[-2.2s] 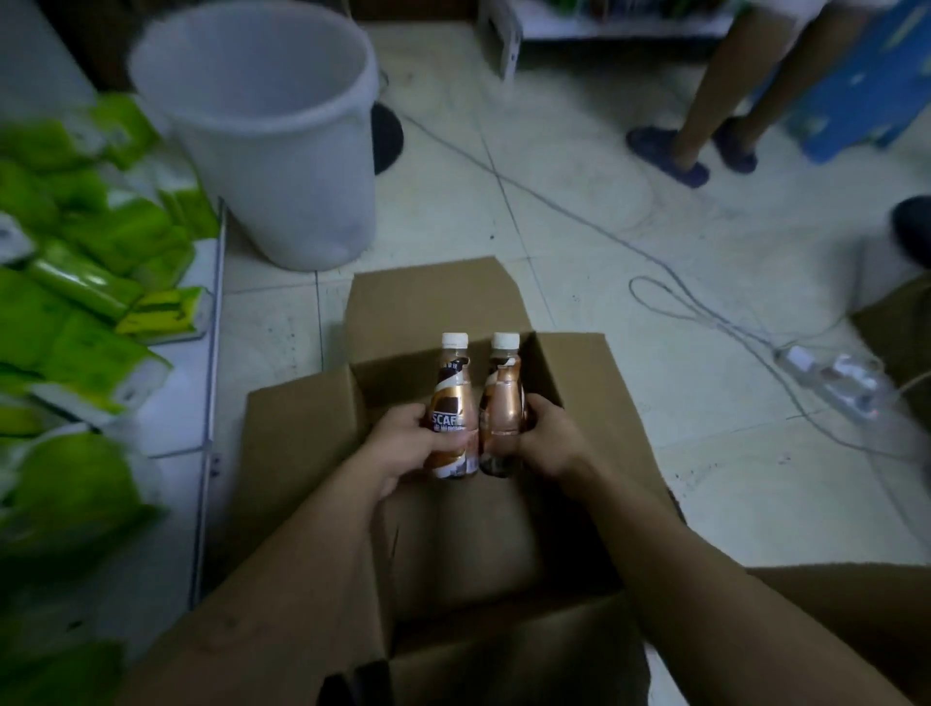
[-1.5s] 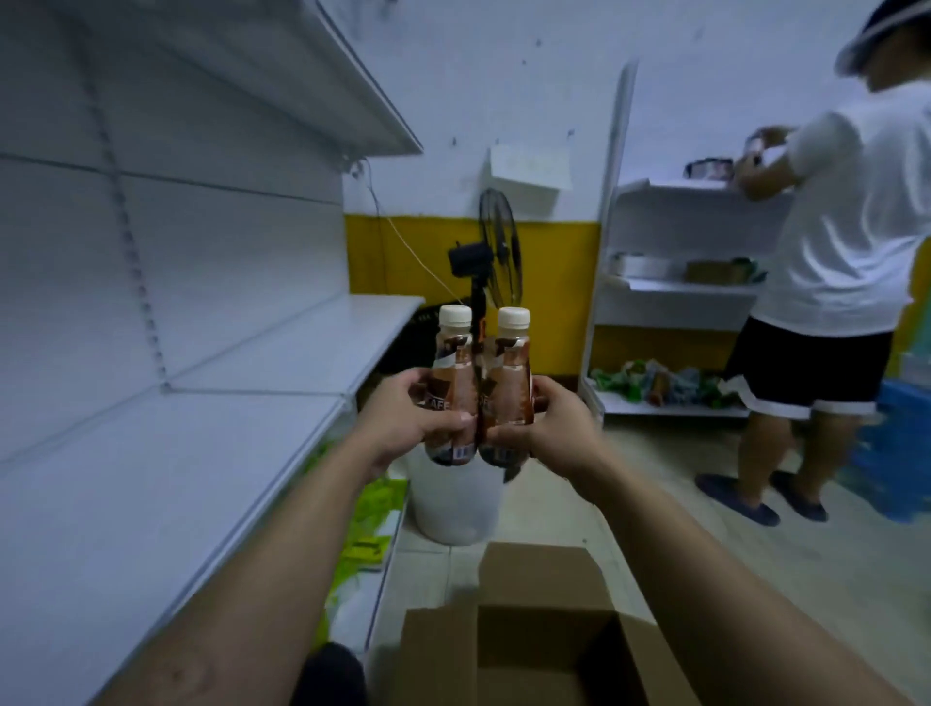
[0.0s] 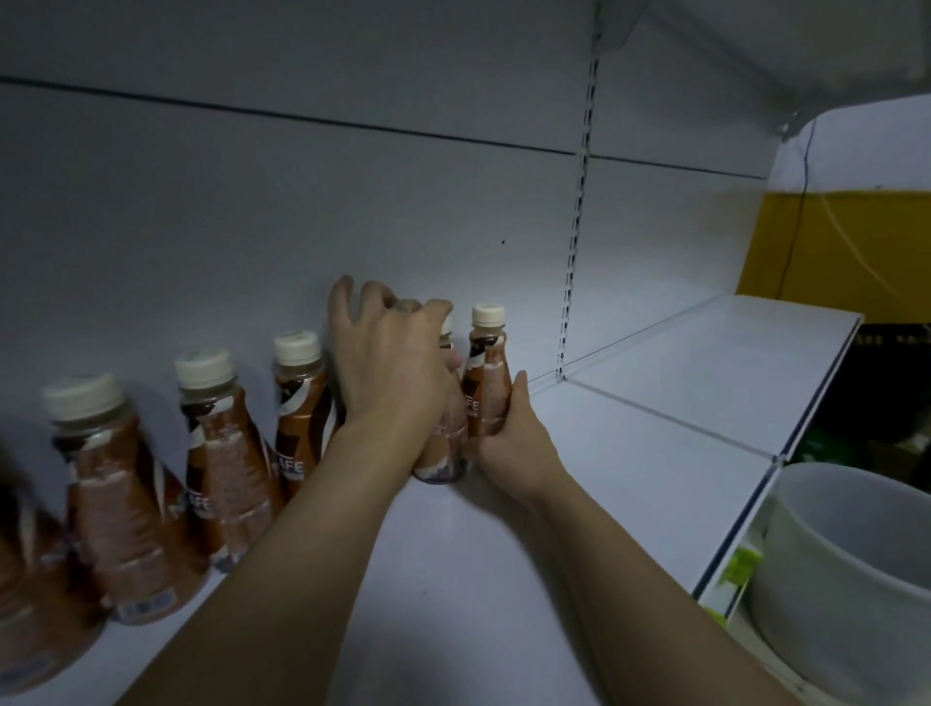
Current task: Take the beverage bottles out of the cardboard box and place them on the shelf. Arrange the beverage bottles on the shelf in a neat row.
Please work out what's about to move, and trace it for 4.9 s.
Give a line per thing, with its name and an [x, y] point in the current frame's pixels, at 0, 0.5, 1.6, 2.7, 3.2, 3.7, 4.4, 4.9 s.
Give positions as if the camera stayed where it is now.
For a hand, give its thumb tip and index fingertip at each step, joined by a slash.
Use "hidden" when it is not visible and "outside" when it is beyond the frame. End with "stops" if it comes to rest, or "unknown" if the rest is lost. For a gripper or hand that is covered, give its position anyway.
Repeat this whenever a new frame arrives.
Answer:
Nescafe coffee bottle: [26, 590] [26, 590] [26, 590] outside outside outside outside outside
Nescafe coffee bottle: [124, 505] [124, 505] [124, 505] outside outside outside outside outside
Nescafe coffee bottle: [442, 408] [429, 398] [376, 408] stops
Nescafe coffee bottle: [487, 381] [478, 375] [474, 372] [440, 398] stops
left hand: [453, 346]/[441, 305] [451, 346]/[434, 292] [419, 439]/[427, 344] outside outside outside outside outside
right hand: [450, 436]/[514, 367] [444, 436]/[521, 361] [411, 452]/[517, 356] outside outside outside outside outside

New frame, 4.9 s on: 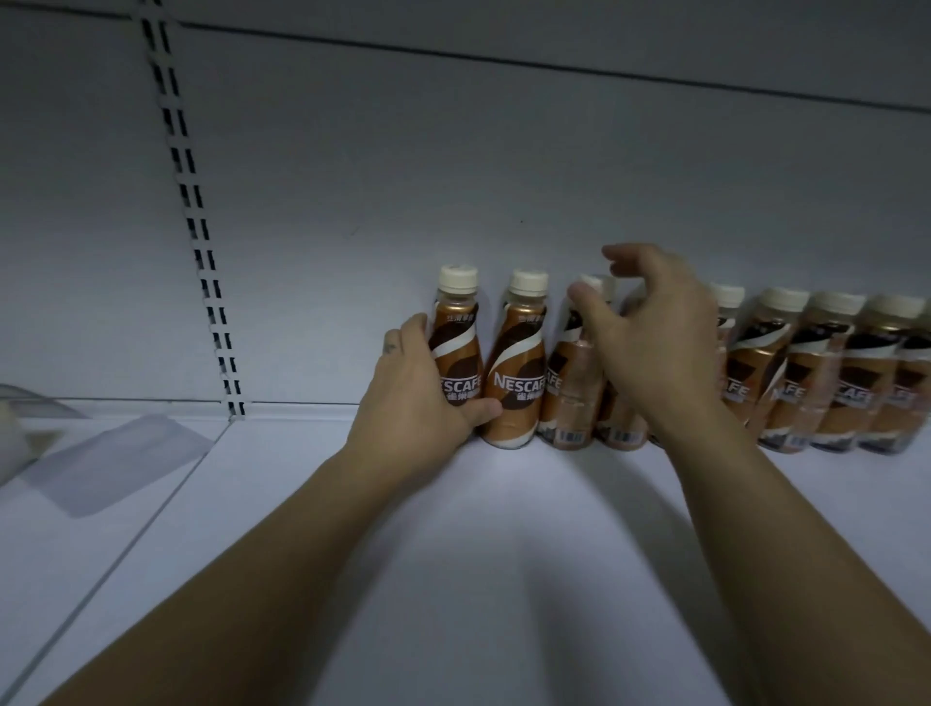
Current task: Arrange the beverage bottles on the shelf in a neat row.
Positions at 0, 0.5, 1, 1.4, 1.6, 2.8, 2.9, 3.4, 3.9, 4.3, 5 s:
Nescafe coffee bottle: [628, 386] [628, 386] [628, 386] [628, 386] [628, 386] [644, 370] [644, 369] [642, 375] [640, 374] [642, 373] [668, 339]
Nescafe coffee bottle: [710, 357] [710, 357] [710, 357] [710, 357] [710, 357] [696, 371] [694, 370] [696, 372] [693, 373] [696, 372] [697, 382]
left hand: [501, 405]/[438, 313] [534, 421]/[437, 301] [532, 416]/[440, 304] [532, 417]/[438, 303] [532, 418]/[441, 304] [671, 307]/[679, 274] [673, 308]/[675, 275] [705, 309]/[651, 277] [690, 318]/[666, 277] [689, 311]/[652, 277] [793, 308]/[794, 251]
right hand: [574, 278]/[607, 239] [561, 310]/[602, 269] [588, 317]/[595, 262] [567, 314]/[595, 253] [567, 315]/[589, 254] [690, 297]/[722, 276] [689, 295]/[717, 277] [709, 289]/[717, 267] [689, 304]/[712, 270] [705, 297]/[714, 266] [837, 282]/[845, 265]

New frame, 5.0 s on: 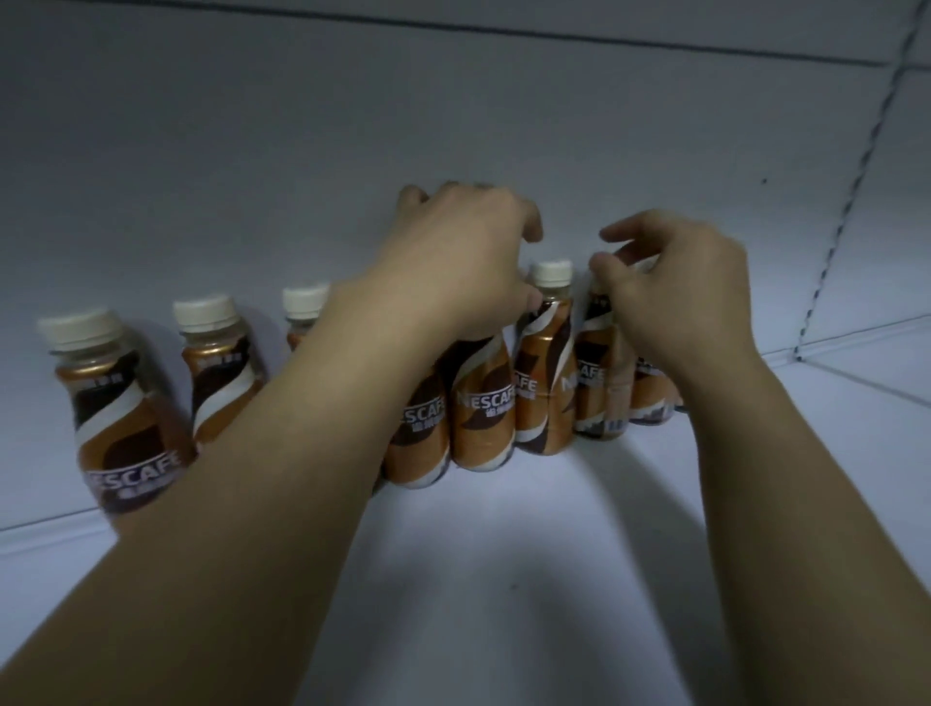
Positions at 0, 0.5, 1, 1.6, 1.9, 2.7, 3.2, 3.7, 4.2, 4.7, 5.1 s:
Nescafe coffee bottle: [653, 364] [653, 364] [653, 364] [653, 364] [653, 364] [653, 364] [686, 341] [681, 342] [681, 343] [673, 344] [666, 342]
Nescafe coffee bottle: [702, 337] [702, 337] [702, 337] [702, 337] [702, 337] [702, 337] [728, 330] [731, 330] [736, 330] [733, 331] [777, 330]
left hand: [546, 284]/[542, 216] [586, 287]/[575, 245] [608, 262]/[533, 264] [581, 279]/[545, 258] [578, 277]/[539, 256] [680, 269]/[677, 210] [702, 285]/[679, 254] [694, 276]/[664, 256] [710, 295]/[672, 253] [694, 285]/[657, 248] [640, 299]/[618, 222]
right hand: [594, 245]/[603, 224] [574, 270]/[617, 240] [600, 269]/[614, 245] [589, 266]/[607, 251] [599, 269]/[611, 250] [714, 239]/[727, 222] [685, 272]/[726, 259] [707, 279]/[714, 259] [691, 294]/[710, 275] [697, 295]/[708, 274] [652, 288]/[739, 174]

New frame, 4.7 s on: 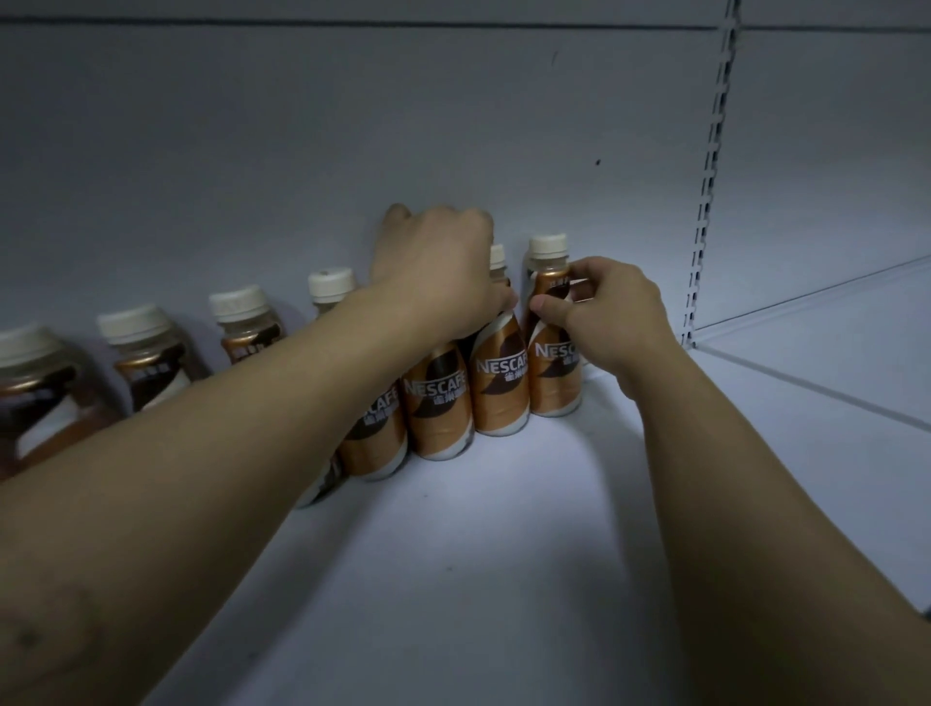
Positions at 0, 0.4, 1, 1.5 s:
Nescafe coffee bottle: [436, 378] [436, 378] [431, 368] [423, 365]
left hand: [519, 283]/[483, 246] [439, 305]/[414, 222] [438, 293]/[424, 246] [364, 308]/[353, 238]
right hand: [533, 293]/[552, 268] [457, 292]/[533, 159] [419, 376]/[435, 271] [388, 341]/[440, 185]

